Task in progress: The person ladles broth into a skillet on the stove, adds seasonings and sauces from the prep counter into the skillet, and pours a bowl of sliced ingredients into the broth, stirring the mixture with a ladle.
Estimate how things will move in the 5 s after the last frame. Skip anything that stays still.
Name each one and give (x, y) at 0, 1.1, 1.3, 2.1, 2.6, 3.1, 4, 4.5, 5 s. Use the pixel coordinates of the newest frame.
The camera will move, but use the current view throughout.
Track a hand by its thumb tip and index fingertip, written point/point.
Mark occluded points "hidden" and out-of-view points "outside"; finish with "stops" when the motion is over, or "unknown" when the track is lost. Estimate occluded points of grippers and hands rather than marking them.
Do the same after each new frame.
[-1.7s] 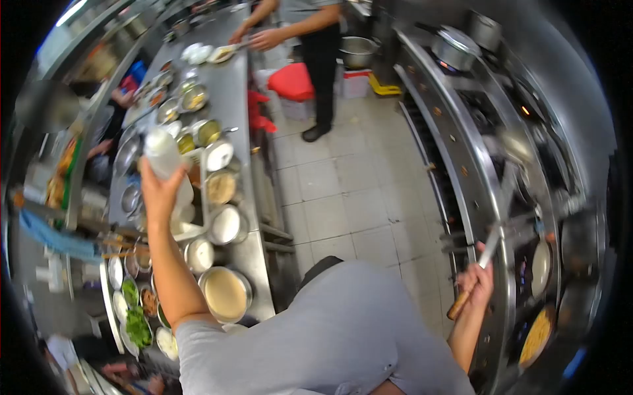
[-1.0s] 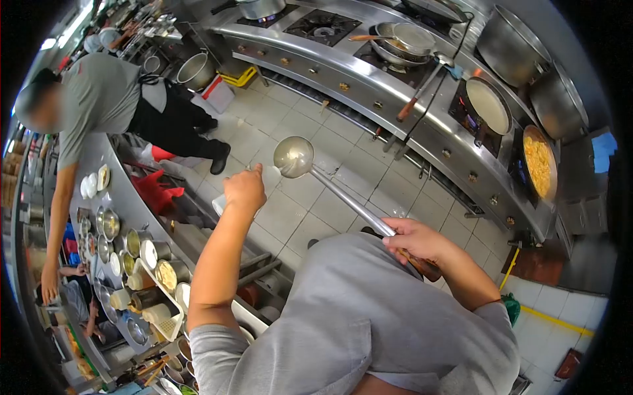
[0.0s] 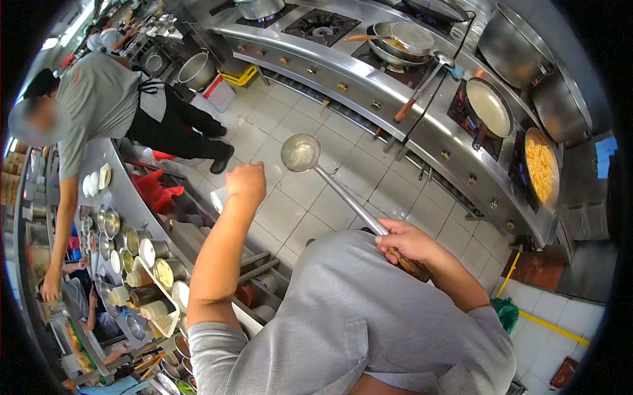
long steel ladle with wooden handle: (346, 197) (443, 129) (486, 122) (504, 131) (515, 137) (474, 76) (299, 188) (300, 202) (314, 205)
translucent white squeeze bottle: (226, 197) (273, 229) (268, 239) (157, 291) (139, 331) (153, 310) stops
orange sauce squeeze bottle: hidden hidden hidden hidden (131, 304) (123, 293) (106, 265) (196, 215) (227, 212)
left hand: (254, 178)/(260, 164) (289, 227)/(260, 210) (284, 237)/(256, 220) (172, 281)/(142, 294) (132, 322)/(127, 335) (127, 293)/(128, 303) (95, 260)/(88, 259) (189, 204)/(169, 202) (238, 212)/(229, 183)
right hand: (377, 239)/(373, 237) (453, 183)/(447, 176) (480, 159)/(477, 149) (502, 140)/(499, 145) (487, 160)/(503, 155) (449, 147)/(467, 131) (337, 222)/(331, 213) (349, 245)/(340, 236) (358, 245)/(352, 242)

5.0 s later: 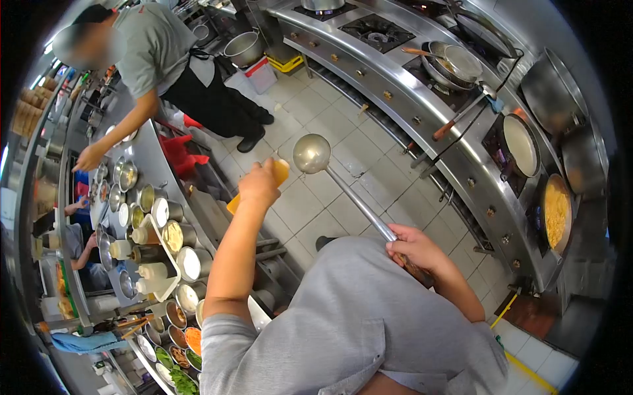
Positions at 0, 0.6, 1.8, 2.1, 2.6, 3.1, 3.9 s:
long steel ladle with wooden handle: (354, 197) (365, 200) (412, 169) (469, 141) (531, 165) (536, 187) (532, 173)
orange sauce squeeze bottle: (258, 188) (271, 187) (321, 207) (319, 229) (324, 227) (328, 228) (318, 235)
left hand: (272, 189)/(269, 159) (288, 185)/(291, 165) (330, 216)/(307, 191) (333, 237)/(311, 212) (342, 236)/(324, 208) (344, 235)/(324, 209) (322, 246)/(302, 223)
right hand: (388, 244)/(382, 240) (396, 245)/(388, 239) (436, 221)/(424, 209) (475, 198)/(470, 180) (520, 193)/(518, 189) (524, 204)/(527, 201) (517, 191)/(522, 185)

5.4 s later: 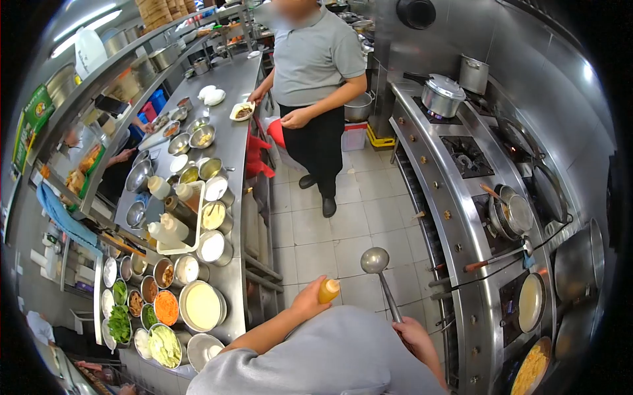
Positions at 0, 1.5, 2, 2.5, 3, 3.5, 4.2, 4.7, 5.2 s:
long steel ladle with wooden handle: (388, 294) (404, 301) (450, 292) (526, 330) (526, 330) (545, 326) (437, 279) (393, 259) (342, 230)
orange sauce squeeze bottle: (328, 291) (361, 259) (359, 283) (382, 296) (426, 317) (429, 313) (381, 311) (313, 294) (225, 232)
left hand: (331, 302)/(325, 274) (361, 272)/(363, 238) (366, 297)/(367, 266) (389, 310)/(391, 280) (432, 329)/(433, 300) (433, 324)/(432, 296) (393, 318)/(373, 296) (328, 295)/(296, 282) (232, 227)/(199, 221)
right hand: (393, 322)/(392, 326) (407, 341)/(403, 335) (435, 334)/(434, 325) (503, 351)/(509, 345) (510, 351)/(513, 347) (522, 348)/(535, 341) (452, 308)/(450, 305) (402, 272)/(408, 275) (352, 236)/(352, 241)

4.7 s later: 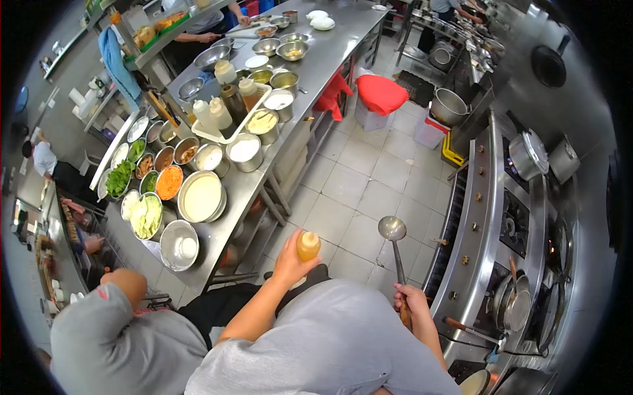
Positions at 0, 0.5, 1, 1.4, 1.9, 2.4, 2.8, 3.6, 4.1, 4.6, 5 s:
long steel ladle with wooden handle: (399, 265) (372, 206) (384, 136) (380, 113) (373, 96) (372, 101) (374, 107) (376, 113) stops
orange sauce squeeze bottle: (308, 247) (262, 144) (214, 78) (222, 99) stops
left hand: (320, 257)/(299, 226) (273, 139)/(244, 117) (221, 70)/(204, 66) (220, 49)/(211, 48) (164, 1)/(161, 1) (165, 14)/(164, 13) (164, 10)/(161, 8) (160, 18)/(158, 18) (173, 9)/(168, 12) stops
right hand: (398, 282)/(400, 289) (378, 218)/(374, 223) (389, 145)/(390, 150) (384, 121)/(385, 125) (375, 103)/(375, 107) (374, 106)/(374, 110) (376, 112)/(375, 116) (377, 120)/(376, 123) stops

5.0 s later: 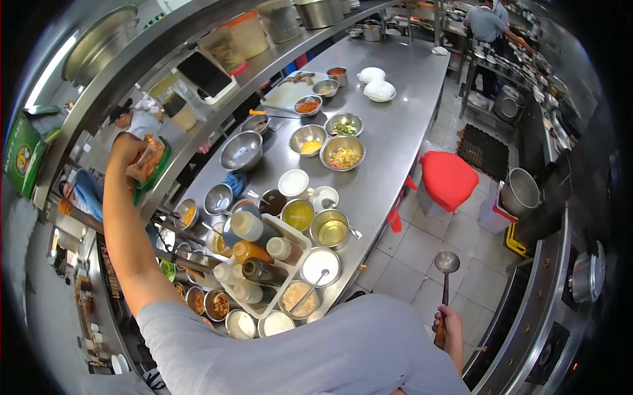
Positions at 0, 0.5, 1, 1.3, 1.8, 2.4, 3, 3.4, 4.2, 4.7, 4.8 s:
long steel ladle with wooden handle: (445, 293) (451, 300) (458, 297) (448, 289) (449, 313) (453, 378) hidden hidden hidden hidden hidden
left hand: (146, 141)/(142, 147) (140, 144)/(136, 150) (116, 129)/(119, 126) (339, 196)/(342, 186) (411, 251)/(411, 240) (413, 312)/(419, 296) (339, 361)/(350, 353) (334, 365)/(342, 357) (334, 393)/(339, 388) stops
right hand: (443, 304)/(441, 308) (448, 312)/(446, 316) (455, 319)/(451, 319) (454, 330)/(449, 322) (458, 352)/(454, 346) outside outside unknown

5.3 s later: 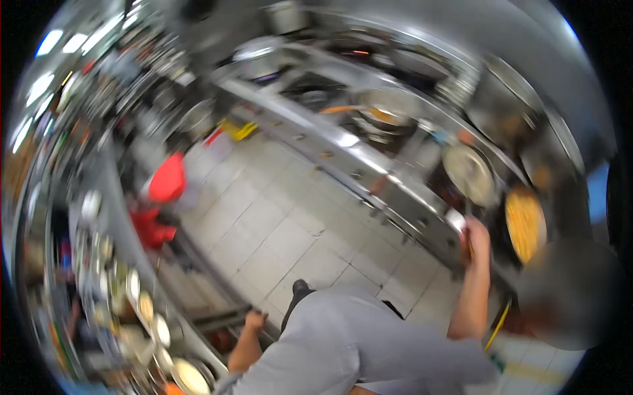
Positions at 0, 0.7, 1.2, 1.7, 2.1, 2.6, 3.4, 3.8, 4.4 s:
long steel ladle with wooden handle: (468, 205) (413, 196) (228, 228) (227, 220) (368, 178) (478, 208) (487, 200) (474, 192) (469, 192)
left hand: (267, 314)/(266, 312) (257, 333)/(249, 329) (227, 313)/(224, 312) (233, 315)/(230, 308) (236, 313)/(234, 305) (281, 288)/(279, 282) (280, 284)/(274, 280) (280, 287)/(278, 286) (277, 294)/(276, 290)
right hand: (468, 217)/(467, 222) (398, 212)/(414, 197) (259, 258)/(261, 250) (251, 255)/(258, 249) (354, 227)/(359, 224) (472, 228)/(474, 230) (478, 225)/(485, 222) (468, 205)/(466, 209) (468, 204)/(466, 210)

